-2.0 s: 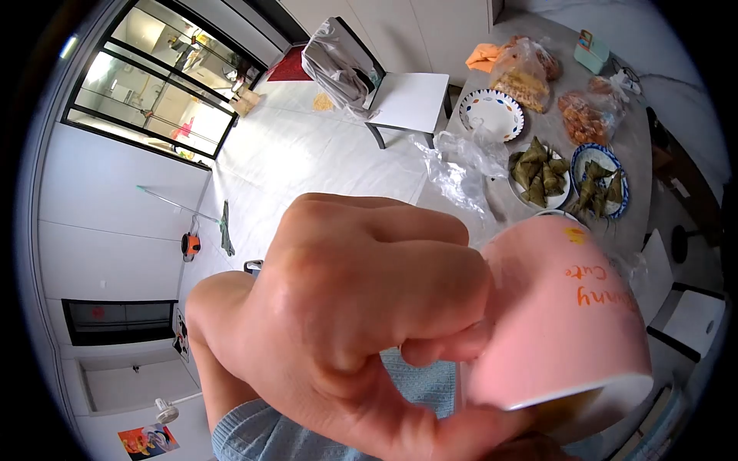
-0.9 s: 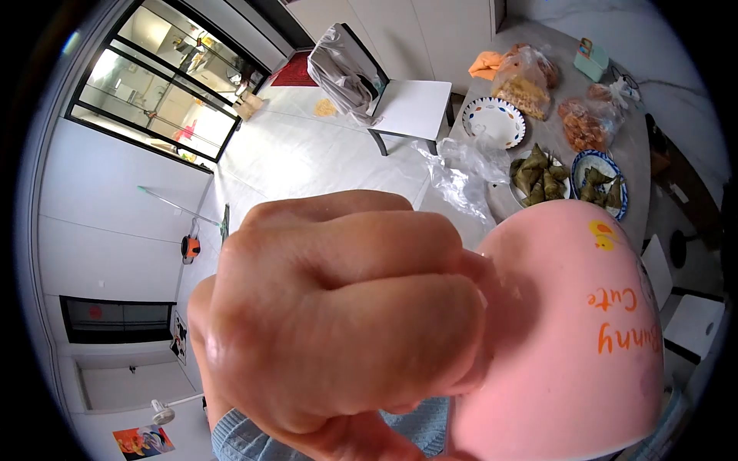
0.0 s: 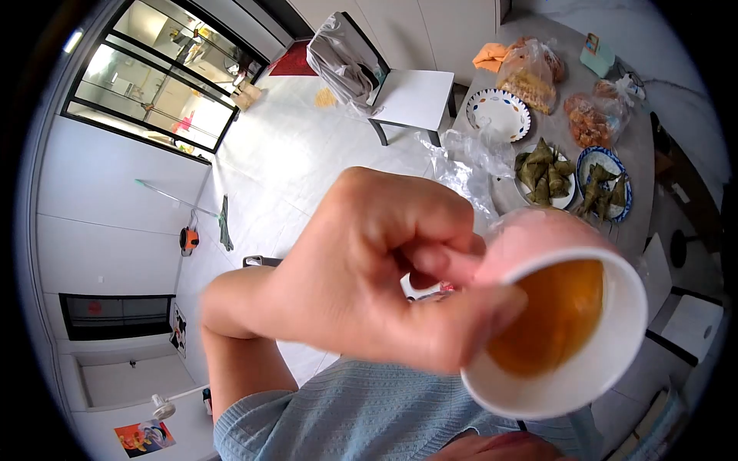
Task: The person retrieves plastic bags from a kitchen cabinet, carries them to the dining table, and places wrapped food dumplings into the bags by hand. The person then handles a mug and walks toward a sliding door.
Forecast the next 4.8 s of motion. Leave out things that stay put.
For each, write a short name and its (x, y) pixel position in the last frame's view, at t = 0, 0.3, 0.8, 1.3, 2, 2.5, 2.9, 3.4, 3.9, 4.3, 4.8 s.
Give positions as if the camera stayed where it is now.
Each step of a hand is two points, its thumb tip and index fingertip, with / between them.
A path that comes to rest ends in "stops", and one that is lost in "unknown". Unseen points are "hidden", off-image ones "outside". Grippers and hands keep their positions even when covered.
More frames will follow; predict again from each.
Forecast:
pink mug: (551, 313) (486, 242) (461, 234) stops
leaf-wrapped dumpling: hidden (539, 249) (539, 249) (539, 249) (539, 249) (539, 249) (539, 249) (539, 249) (546, 244) (551, 252) (568, 230)
left hand: (482, 301)/(410, 277) (459, 230)/(436, 245) (449, 231)/(440, 241) (450, 229)/(445, 240) (461, 179)/(471, 165) (476, 185)/(477, 187) (459, 195)/(470, 194) (379, 253)/(388, 247) (363, 279)/(369, 274) (390, 246)/(398, 237) (568, 251)/(568, 241)
right hand: (585, 319)/(595, 317) (582, 317)/(589, 319) (607, 319)/(609, 322) (627, 290)/(639, 297) (609, 326)/(614, 326) (567, 305)/(562, 299) (572, 296)/(567, 292) (544, 262)/(556, 260) (546, 251)/(550, 258) (558, 269)/(553, 263) (570, 261)/(570, 244)

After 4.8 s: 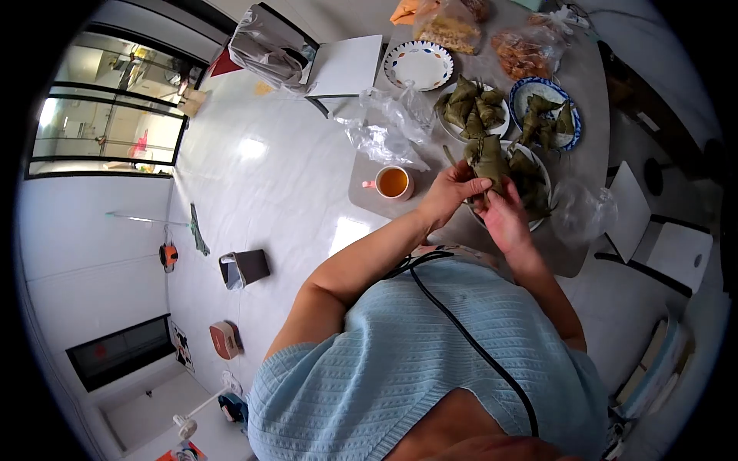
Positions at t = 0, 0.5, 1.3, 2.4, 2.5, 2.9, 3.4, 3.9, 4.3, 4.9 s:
leaf-wrapped dumpling: (490, 161) (513, 169) (494, 195) (479, 195) (479, 195) hidden hidden hidden hidden hidden
left hand: (486, 183)/(487, 173) (515, 180)/(515, 175) (485, 191)/(479, 176) (353, 225)/(351, 224) (349, 241)/(342, 238) (333, 312)/(335, 313) (290, 323)/(302, 320) (287, 167)/(298, 163) (274, 226)/(276, 232) (228, 271)/(234, 273)
right hand: (494, 193)/(493, 175) (525, 194)/(521, 187) (564, 225)/(557, 221) (512, 203)/(504, 197) (498, 200)/(490, 193) (419, 149)/(414, 146) (357, 66)/(363, 68) (303, 79)/(318, 82) (293, 135)/(303, 141) (286, 159)/(292, 158)

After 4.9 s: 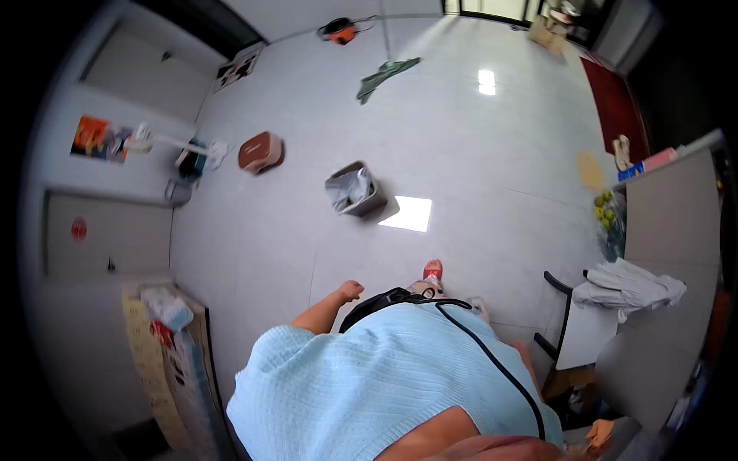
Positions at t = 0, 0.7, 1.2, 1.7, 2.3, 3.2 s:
black-framed sliding glass door: (494, 8) (494, 8) (494, 8) (494, 8) (494, 8) outside
left hand: (363, 288)/(362, 290) (408, 130)/(406, 136) (403, 58)/(402, 64) outside outside outside
right hand: (506, 344)/(506, 344) (556, 201)/(555, 205) (552, 88)/(550, 92) (536, 36)/(536, 41) outside outside

